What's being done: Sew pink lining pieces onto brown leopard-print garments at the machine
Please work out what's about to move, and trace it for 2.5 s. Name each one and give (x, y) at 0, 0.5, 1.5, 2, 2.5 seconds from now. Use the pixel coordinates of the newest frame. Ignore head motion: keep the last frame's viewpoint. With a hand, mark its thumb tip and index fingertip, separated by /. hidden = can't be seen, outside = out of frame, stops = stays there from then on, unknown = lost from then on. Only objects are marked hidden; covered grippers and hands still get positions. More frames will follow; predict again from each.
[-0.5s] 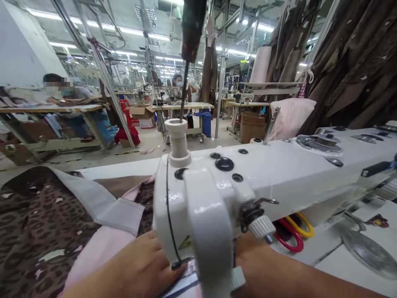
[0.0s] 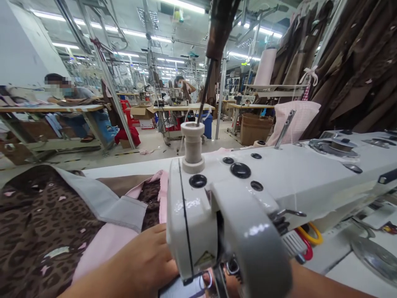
brown leopard-print garment with pink lining: (71, 232) (59, 239) hidden hidden hidden
left hand: (189, 258)/(201, 279) (172, 248)/(175, 269) unknown

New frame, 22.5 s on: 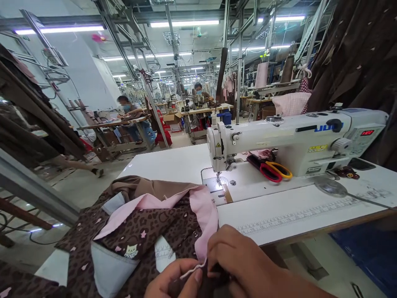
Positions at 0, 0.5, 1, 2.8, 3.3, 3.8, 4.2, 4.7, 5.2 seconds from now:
brown leopard-print garment with pink lining: (140, 240) (143, 238) (145, 236) (151, 208) (150, 206) (150, 204) (150, 207) (152, 202) (170, 179)
red thread snips with black blades: hidden (244, 214) (263, 258) (229, 214) (221, 218) (213, 222) (248, 190) (257, 173) (257, 173)
right hand: (224, 281)/(213, 281) (243, 219)/(245, 227) (256, 280)/(252, 277) (215, 225)/(218, 227) (223, 221)/(220, 217) (216, 224)/(216, 225) (245, 191)/(242, 190) (217, 246)/(207, 223) (221, 214)/(218, 193)

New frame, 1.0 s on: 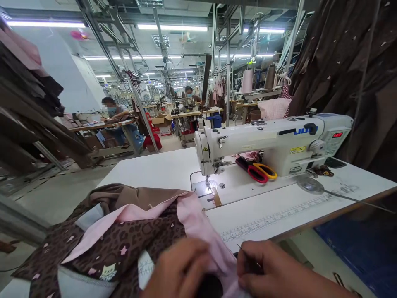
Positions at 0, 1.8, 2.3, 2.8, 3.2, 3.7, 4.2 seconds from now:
brown leopard-print garment with pink lining: (127, 252) (134, 219) (134, 218) (134, 215) (133, 219) (136, 213) (157, 187)
red thread snips with black blades: (251, 262) (217, 220) (210, 225) (203, 230) (237, 193) (245, 176) (245, 176)
left hand: (194, 243)/(201, 237) (200, 236)/(207, 233) (189, 218)/(192, 223) (190, 222)/(196, 225) unknown
right hand: (244, 287)/(241, 285) (202, 234)/(206, 235) (212, 228)/(208, 223) (205, 231)/(205, 233) (234, 195)/(231, 193) (205, 255)/(195, 232) (210, 220)/(207, 198)

